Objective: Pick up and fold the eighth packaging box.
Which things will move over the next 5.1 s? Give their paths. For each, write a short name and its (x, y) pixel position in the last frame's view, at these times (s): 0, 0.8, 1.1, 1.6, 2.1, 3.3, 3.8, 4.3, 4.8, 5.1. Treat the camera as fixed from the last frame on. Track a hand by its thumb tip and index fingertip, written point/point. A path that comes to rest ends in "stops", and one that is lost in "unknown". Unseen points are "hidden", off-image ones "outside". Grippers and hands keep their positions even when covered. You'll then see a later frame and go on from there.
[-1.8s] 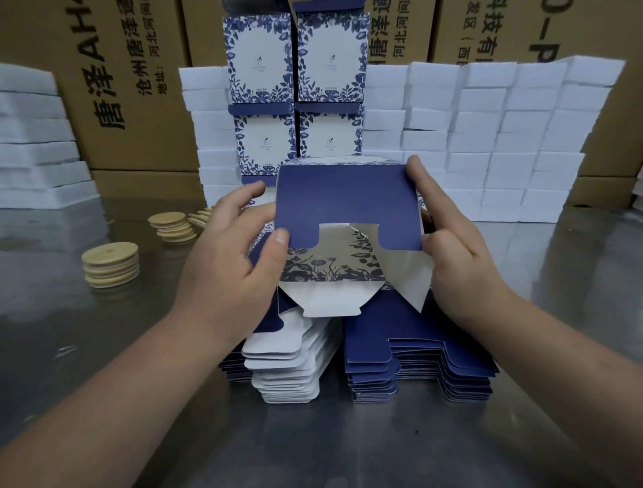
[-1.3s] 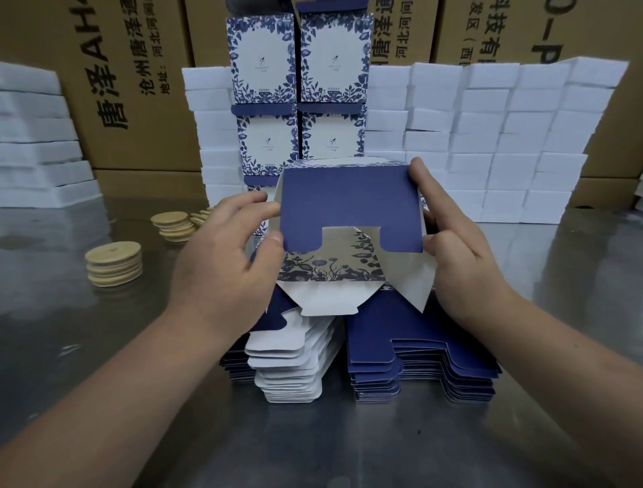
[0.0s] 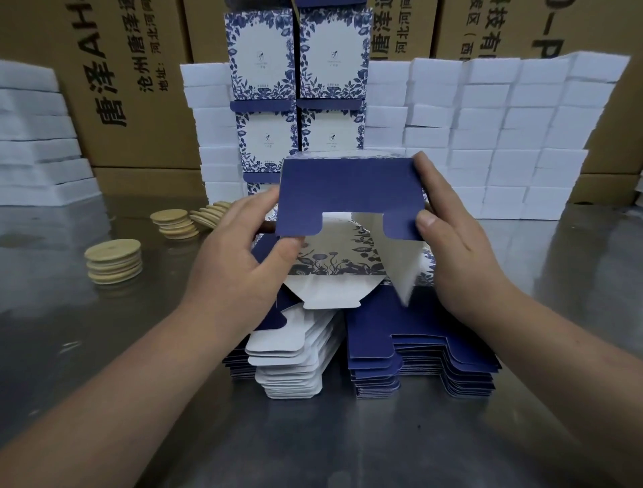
navy and white floral packaging box: (348, 223) (338, 225) (342, 219) (325, 220) (329, 221) (347, 225) (353, 224) (355, 224) (371, 216) (374, 215)
left hand: (300, 225)/(302, 176) (275, 228)/(291, 174) (246, 236)/(294, 212) (240, 228)/(273, 199) (282, 246)/(285, 206) (277, 253)/(308, 216) (338, 311)/(326, 227) (352, 313)/(342, 185) (349, 277)/(298, 243) (349, 287)/(319, 264)
right hand: (415, 214)/(419, 152) (390, 246)/(404, 152) (401, 230)/(385, 181) (412, 237)/(373, 209) (397, 220)/(367, 197) (409, 252)/(376, 226) (404, 249)/(401, 247) (378, 262)/(403, 240) (377, 244)/(405, 228) (379, 237)/(408, 225)

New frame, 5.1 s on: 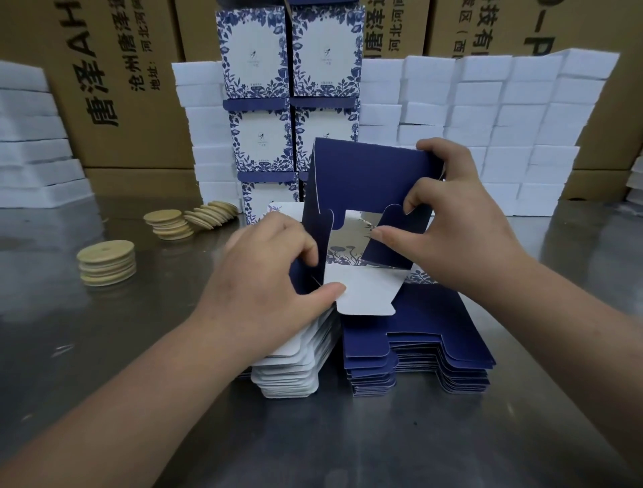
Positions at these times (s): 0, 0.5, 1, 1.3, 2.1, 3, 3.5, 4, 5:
navy and white floral packaging box: (368, 213) (368, 210) (364, 210) (355, 210) (339, 221) (338, 224) (336, 221) (332, 220) (337, 231)
left hand: (344, 285)/(314, 263) (344, 290)/(355, 241) (323, 300)/(353, 230) (343, 283)/(345, 241) (314, 256)/(314, 269) (328, 248)/(300, 293) (327, 256)/(307, 274) (331, 249)/(295, 188) (317, 247)/(293, 195)
right hand: (373, 235)/(402, 222) (369, 229)/(401, 217) (365, 230)/(397, 216) (354, 240)/(387, 219) (364, 208)/(402, 149) (345, 234)/(376, 186) (345, 246)/(370, 198) (344, 246)/(357, 202) (346, 250)/(363, 220)

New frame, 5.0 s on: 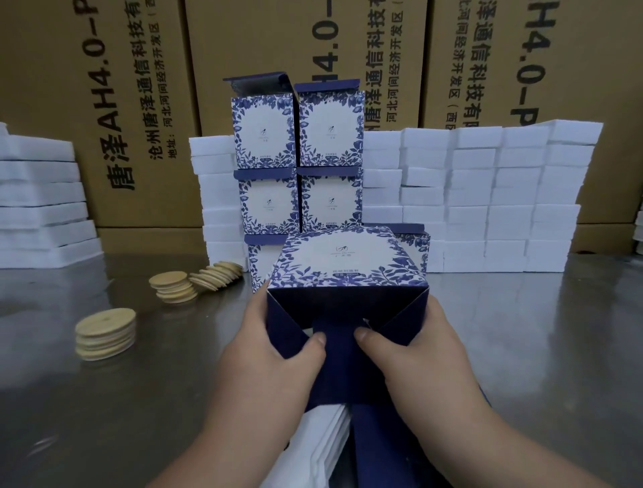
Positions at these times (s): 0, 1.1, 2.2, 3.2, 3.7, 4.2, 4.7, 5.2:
navy and white floral packaging box: (347, 312) (346, 311) (354, 307) (348, 299) (364, 297) (370, 289) (357, 243) (350, 285)
left hand: (325, 329)/(300, 278) (321, 330)/(279, 282) (324, 333)/(307, 280) (323, 334)/(290, 252) (347, 344)/(290, 245) (349, 355)/(298, 242) (321, 344)/(292, 259) (310, 322)/(272, 223)
right hand: (356, 331)/(373, 300) (358, 331)/(379, 296) (368, 316)/(393, 252) (361, 330)/(378, 241) (408, 281)/(391, 245) (394, 279)/(384, 247) (425, 284)/(420, 235) (390, 278)/(401, 201)

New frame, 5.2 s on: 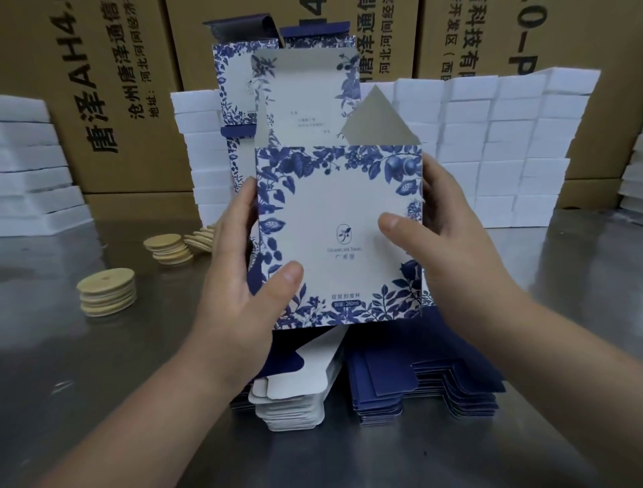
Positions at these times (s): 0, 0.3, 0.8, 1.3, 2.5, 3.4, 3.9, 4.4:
navy and white floral packaging box: (340, 226) (357, 218) (326, 265) (338, 205) (342, 276) (342, 278) (345, 277) (347, 274)
left hand: (302, 259)/(262, 169) (354, 302)/(289, 174) (282, 235)/(271, 185) (308, 275)/(292, 229) (263, 245)/(276, 192) (261, 246)/(271, 178) (245, 229)/(294, 200) (288, 238)/(293, 202)
right hand: (377, 219)/(388, 146) (412, 178)/(422, 159) (404, 178)/(390, 188) (398, 213)/(414, 148) (398, 222)/(394, 156) (406, 221)/(378, 168) (401, 201)/(382, 182) (402, 213)/(384, 182)

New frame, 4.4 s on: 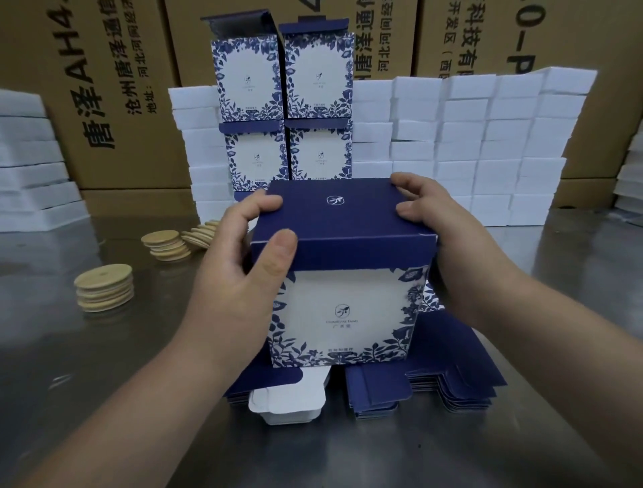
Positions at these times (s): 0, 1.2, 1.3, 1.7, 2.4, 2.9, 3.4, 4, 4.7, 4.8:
navy and white floral packaging box: (344, 270) (310, 259) (309, 258) (336, 254) (348, 261) (347, 264) (347, 264) (341, 262) (333, 247) (332, 250)
left hand: (286, 233)/(291, 198) (265, 226)/(226, 168) (259, 214)/(211, 167) (330, 268)/(325, 209) (310, 246)/(318, 215) (318, 246)/(328, 226) (318, 237)/(321, 218) (308, 234)/(312, 219) (269, 224)/(243, 165) (248, 221)/(266, 194)
right hand: (399, 210)/(382, 179) (379, 232)/(342, 195) (367, 236)/(342, 212) (338, 244)/(343, 229) (343, 231)/(352, 216) (344, 239)/(351, 236) (374, 237)/(357, 198) (388, 216)/(377, 205) (406, 215)/(395, 210) (401, 221)/(398, 211)

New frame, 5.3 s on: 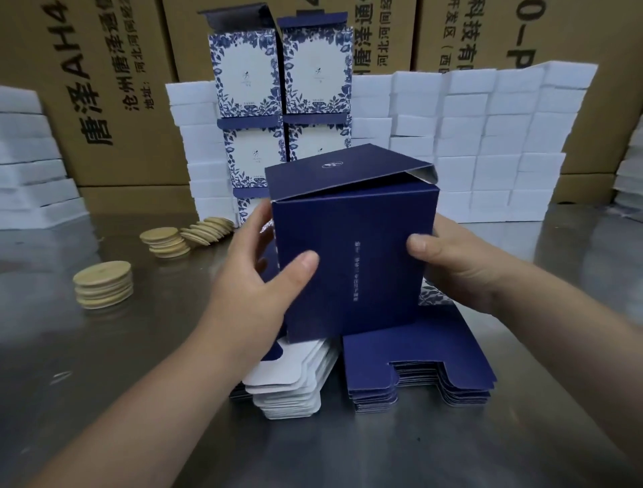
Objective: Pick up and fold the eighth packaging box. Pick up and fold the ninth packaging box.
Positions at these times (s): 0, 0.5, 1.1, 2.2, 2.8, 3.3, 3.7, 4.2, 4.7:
navy and white floral packaging box: (352, 244) (323, 238) (320, 241) (441, 129) (403, 133) (399, 145) (426, 130) (397, 150) (389, 147)
left hand: (313, 253)/(297, 198) (257, 232)/(256, 208) (259, 233)/(263, 220) (214, 269)/(238, 286) (220, 274)/(242, 290) (225, 274)/(241, 292) stops
right hand: (392, 251)/(357, 204) (389, 234)/(384, 179) (348, 291)/(379, 164) (451, 128)/(461, 145) (383, 129)/(452, 129) (377, 143)/(451, 133) (398, 130)/(475, 125) (379, 174)/(413, 149) (380, 187)/(374, 174)

